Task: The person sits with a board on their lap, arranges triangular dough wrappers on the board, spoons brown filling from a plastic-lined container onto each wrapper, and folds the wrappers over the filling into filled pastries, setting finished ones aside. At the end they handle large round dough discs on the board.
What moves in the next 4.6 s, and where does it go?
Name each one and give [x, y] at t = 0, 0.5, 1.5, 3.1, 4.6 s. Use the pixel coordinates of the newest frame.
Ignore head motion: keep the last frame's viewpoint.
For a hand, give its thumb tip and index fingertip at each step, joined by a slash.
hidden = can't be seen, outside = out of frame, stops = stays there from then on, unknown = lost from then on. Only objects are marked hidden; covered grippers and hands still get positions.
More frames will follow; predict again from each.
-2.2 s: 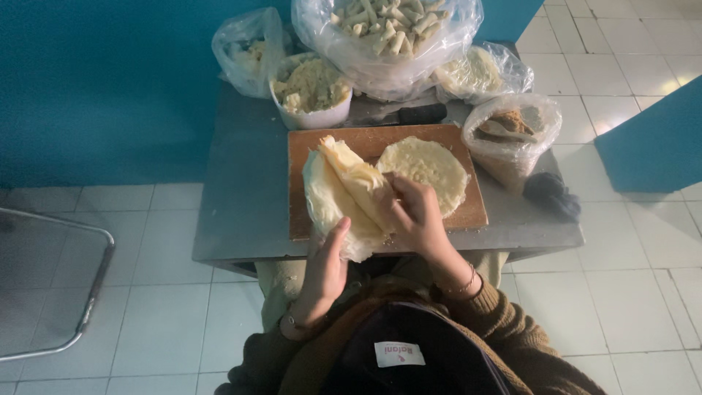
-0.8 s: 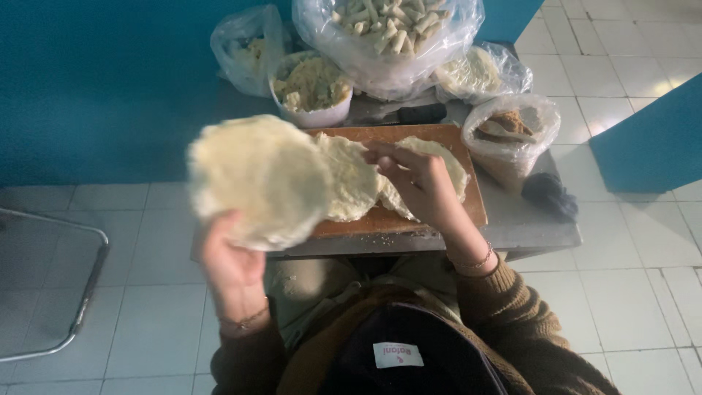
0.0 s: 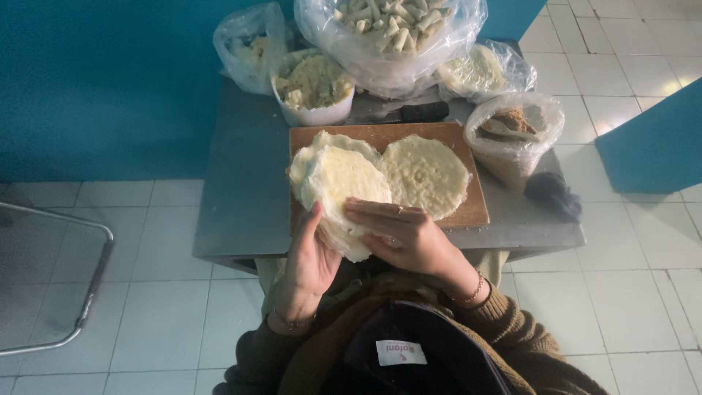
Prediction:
thick stack of round dough wrappers: [347, 200] [343, 212] [361, 154] [586, 130] [474, 212]
clear plastic bag of wrappers: [484, 70] [484, 70] [484, 70] [457, 30] [347, 162]
round dough wrapper: hidden [367, 182] hidden [353, 179] [353, 179]
left hand: [313, 208]/[330, 183] [337, 228]/[334, 207] [314, 180]/[324, 147] outside [375, 207]/[359, 186]
right hand: [366, 238]/[351, 214] [387, 186]/[386, 183] [461, 138]/[393, 131] [657, 149]/[637, 118] [514, 213]/[507, 181]

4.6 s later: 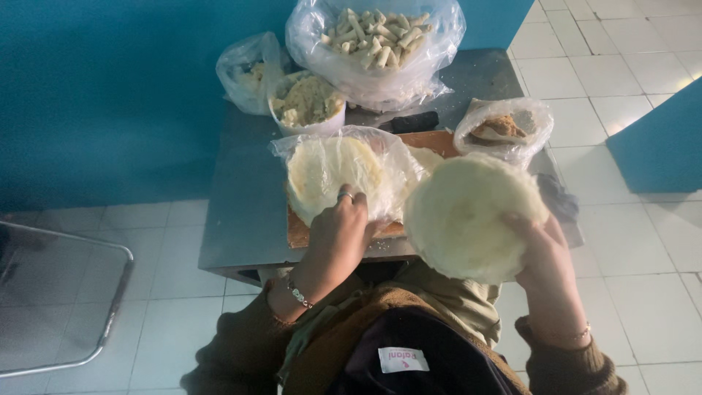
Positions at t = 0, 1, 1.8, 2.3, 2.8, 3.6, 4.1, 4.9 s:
thick stack of round dough wrappers: [474, 217] [435, 157] [359, 179] [356, 189] [352, 184] hidden hidden hidden
clear plastic bag of wrappers: [342, 173] [338, 175] [366, 180] [368, 185] [354, 182] [505, 92] [484, 66] [481, 70]
left hand: [375, 217]/[359, 197] [406, 193]/[390, 178] [500, 225]/[508, 216] [362, 149]/[353, 124] [375, 130]/[360, 131] [357, 110]/[348, 78] [299, 125]/[285, 104] [324, 174]/[320, 164]
right hand: [512, 216]/[505, 185] [469, 155]/[466, 136] [448, 185]/[395, 165] [480, 211]/[488, 177] [374, 208]/[408, 141] [510, 126]/[514, 105] [467, 31]/[469, 35] [364, 172]/[372, 151]

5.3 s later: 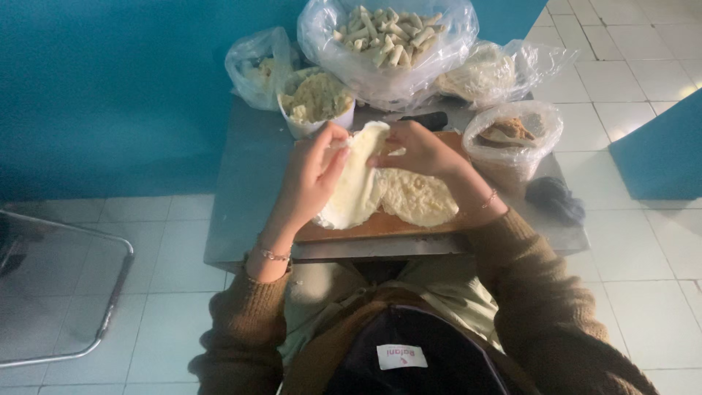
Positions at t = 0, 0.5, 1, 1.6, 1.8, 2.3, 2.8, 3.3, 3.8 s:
round dough wrapper: hidden [330, 188] [330, 188] [330, 188] [330, 188] [330, 188] [330, 188] [338, 189] [322, 168]
round dough wrapper: [351, 176] [431, 163] [428, 178] [429, 176] [422, 182] stops
black-handled knife: [419, 121] [419, 121] [419, 121] [419, 121] [419, 121] [419, 121] [419, 121] [395, 124] [442, 112]
left hand: [348, 149]/[343, 141] [390, 143]/[387, 131] [404, 167]/[395, 152] [400, 159]/[401, 151] [391, 162]/[389, 154] [355, 172]/[355, 150] [348, 177]/[347, 144] [355, 176]/[357, 148] [328, 148]/[326, 126]
right hand: [371, 166]/[365, 137] [457, 144]/[475, 93] [442, 158]/[447, 125] [453, 156]/[456, 127] [440, 163]/[450, 140] [408, 162]/[392, 133] [405, 171]/[389, 150] [411, 136]/[399, 118] [451, 132]/[442, 88]

